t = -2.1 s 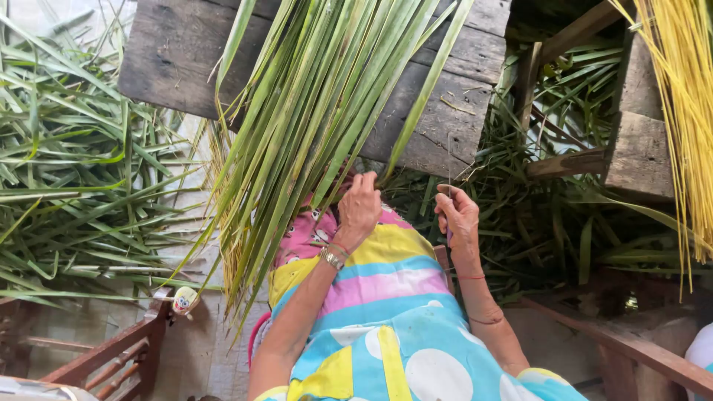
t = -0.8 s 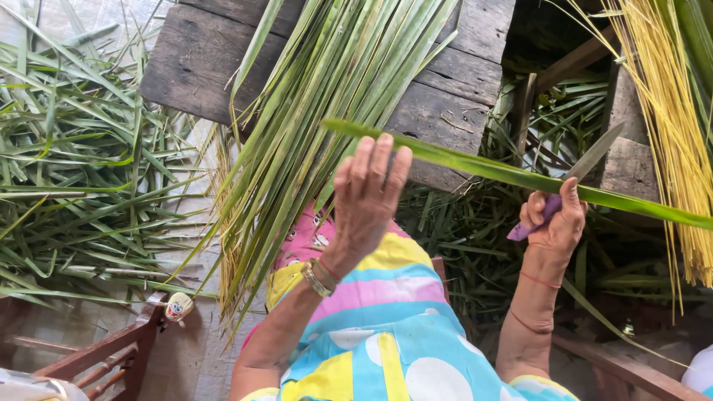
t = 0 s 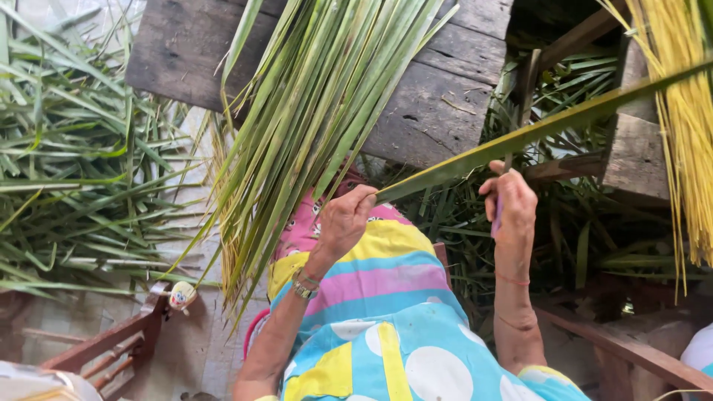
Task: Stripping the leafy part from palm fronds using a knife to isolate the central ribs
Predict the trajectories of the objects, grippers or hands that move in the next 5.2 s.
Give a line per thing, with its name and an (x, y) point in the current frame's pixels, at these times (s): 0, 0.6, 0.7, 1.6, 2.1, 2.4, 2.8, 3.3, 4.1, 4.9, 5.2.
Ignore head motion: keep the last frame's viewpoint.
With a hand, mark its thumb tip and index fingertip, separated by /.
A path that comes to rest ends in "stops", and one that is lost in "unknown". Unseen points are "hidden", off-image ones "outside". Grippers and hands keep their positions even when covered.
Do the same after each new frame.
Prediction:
purple-handled knife: (500, 195) (431, 226) (430, 227) (421, 215) (449, 159) (476, 132) (496, 103) (543, 84) (703, 98) (426, 207) (438, 198)
palm leaflet with central rib: (535, 131) (473, 107) (471, 108) (454, 120) (470, 130) (447, 148) (420, 156) (403, 151) (194, 174) (607, 101) (534, 77)
left hand: (374, 196)/(378, 198) (381, 200)/(381, 201) (380, 200)/(379, 201) (392, 212)/(385, 216) (363, 234)/(360, 239) (323, 245)/(321, 258) (283, 266)/(272, 272) (203, 278)/(200, 281) (168, 274)/(172, 279) (404, 205)/(405, 217) (408, 189)/(412, 198)
right hand: (510, 175)/(491, 171) (430, 238)/(434, 216) (431, 239)/(434, 217) (419, 224)/(423, 205) (445, 170)/(452, 151) (476, 143)/(483, 123) (493, 111)/(507, 97) (540, 87)/(552, 77) (698, 107)/(687, 104) (409, 215)/(415, 219) (417, 209)/(420, 218)

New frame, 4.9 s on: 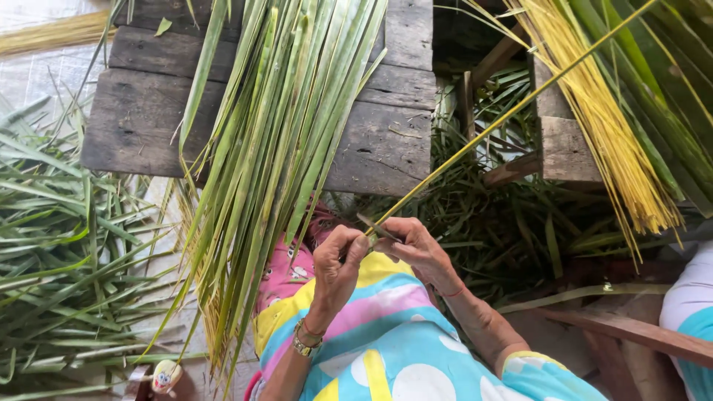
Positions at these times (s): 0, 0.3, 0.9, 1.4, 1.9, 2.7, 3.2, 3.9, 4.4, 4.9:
purple-handled knife: (384, 233) (395, 222) (447, 234) (396, 218) (368, 226) (344, 218) (336, 219) (352, 229) (365, 213) (370, 207)
palm leaflet with central rib: (507, 117) (448, 106) (369, 95) (411, 103) (408, 96) (393, 84) (364, 137) (368, 143) (362, 147) (369, 155)
left hand: (364, 235)/(367, 246) (364, 219)/(370, 227) (346, 213)/(352, 213) (357, 224)/(366, 232) (357, 230)/(363, 235) (337, 218)/(345, 223) (334, 219)/(346, 229) (341, 223)/(348, 237) (348, 233)/(354, 245) (334, 257)/(335, 266)
right hand: (370, 243)/(377, 246) (379, 236)/(383, 244) (440, 243)/(455, 220) (397, 231)/(393, 230) (370, 238)/(363, 218) (348, 226)/(338, 211) (346, 237)/(338, 214) (355, 238)/(352, 219) (362, 212)/(359, 197) (367, 203)/(361, 192)

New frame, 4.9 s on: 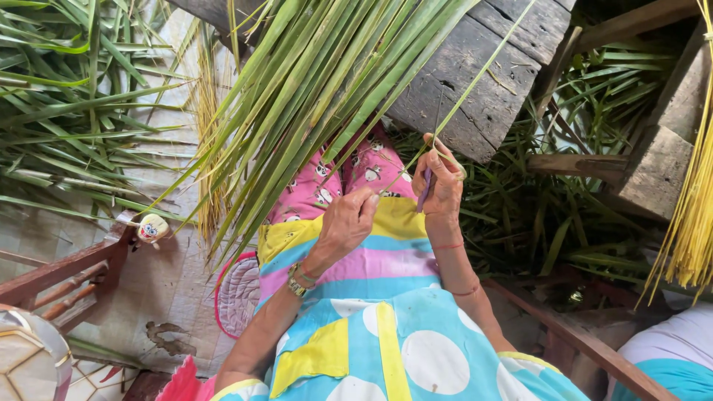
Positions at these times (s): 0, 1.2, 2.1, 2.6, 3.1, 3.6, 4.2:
purple-handled knife: (431, 156) (456, 147) (445, 148) (464, 148) (465, 148) (489, 144) (530, 138)
palm leaflet with central rib: (462, 98) (469, 121) (433, 149) (431, 159) (424, 163) (414, 161) (357, 164)
left hand: (375, 197)/(372, 207) (287, 227)/(283, 230) (361, 203)/(361, 208) (330, 223)/(329, 228) (319, 232)/(317, 237) (273, 238)/(275, 239) (193, 230)/(196, 228)
right hand: (431, 151)/(428, 135) (461, 132)/(459, 120) (446, 144)/(444, 132) (469, 139)/(463, 126) (469, 140)/(464, 127) (499, 127)/(495, 115) (550, 114)/(550, 105)

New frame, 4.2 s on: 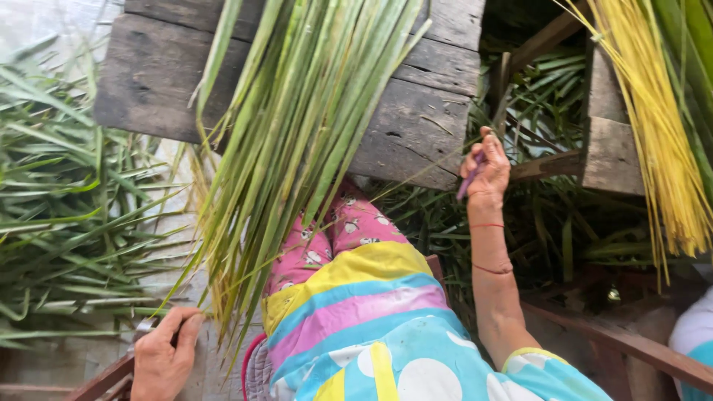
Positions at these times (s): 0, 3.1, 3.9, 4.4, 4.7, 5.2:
purple-handled knife: (479, 159) (390, 266) (378, 224) (391, 216) (392, 211) (398, 211)
palm leaflet with yellow rib: hidden (408, 187) (448, 135) (456, 127) (449, 120) (445, 120)
left hand: (197, 321)/(200, 318) (374, 217)/(379, 211) (370, 221)/(372, 230) (390, 219)/(395, 224) (384, 212)/(389, 221) (389, 210)/(394, 221)
right hand: (487, 136)/(485, 129) (386, 261)/(387, 271) (380, 242)/(379, 214) (392, 234)/(394, 207) (393, 227)/(393, 202) (396, 224)/(395, 199)

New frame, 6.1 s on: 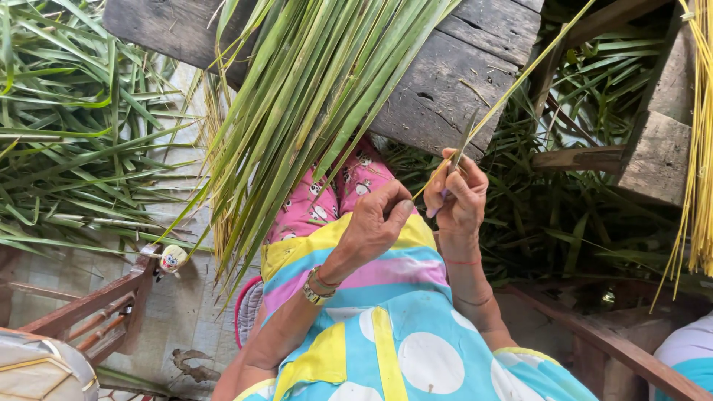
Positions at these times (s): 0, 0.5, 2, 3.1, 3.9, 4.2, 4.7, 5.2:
purple-handled knife: (455, 163) (453, 138) (434, 155) (500, 110) (505, 117) (517, 115) (560, 90) (516, 150)
palm leaflet with yellow rib: (501, 100) (479, 102) (451, 116) (447, 151) (446, 147) (445, 152) (444, 158) (276, 179)
left hand: (408, 203)/(412, 209) (369, 222)/(372, 229) (375, 202)/(382, 210) (327, 258)/(329, 265) (276, 272)/(276, 279) (270, 278)/(269, 286) (249, 283)/(251, 292) (246, 250)/(254, 254)
right hand: (449, 175)/(447, 151) (453, 149)/(446, 129) (436, 144)/(432, 127) (501, 115)/(491, 97) (513, 110)/(504, 93) (526, 106)/(517, 90) (566, 84)/(557, 74) (519, 131)/(521, 156)

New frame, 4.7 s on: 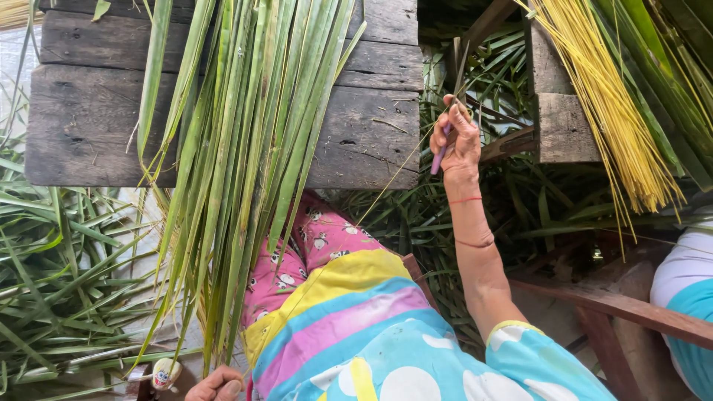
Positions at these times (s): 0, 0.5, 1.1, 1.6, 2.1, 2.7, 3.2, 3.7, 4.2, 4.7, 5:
purple-handled knife: (452, 111) (448, 164) (454, 193) (414, 219) (349, 223) (362, 212) (361, 221) (368, 219) (453, 149) (360, 243) (372, 223)
palm leaflet with yellow rib: (379, 198) (232, 270) (166, 212) (21, 338) (158, 321) (276, 292) (330, 253) (333, 254) (328, 269) (340, 264) (337, 268)
left hand: (238, 381)/(243, 389) (221, 351)/(231, 352) (189, 287)/(192, 285) outside (232, 280)/(232, 279) (348, 290)/(349, 281) (349, 239)/(352, 238) (347, 247)/(353, 251) (337, 259)/(343, 264) (357, 249)/(363, 251) (351, 253)/(358, 257)
right hand: (453, 106)/(445, 99) (443, 147)/(456, 167) (452, 187)/(448, 189) (406, 212)/(405, 210) (338, 208)/(328, 205) (356, 208)/(351, 205) (359, 230)/(352, 218) (368, 228)/(365, 215) (449, 147)/(448, 146) (362, 255)/(354, 240) (373, 233)/(368, 224)

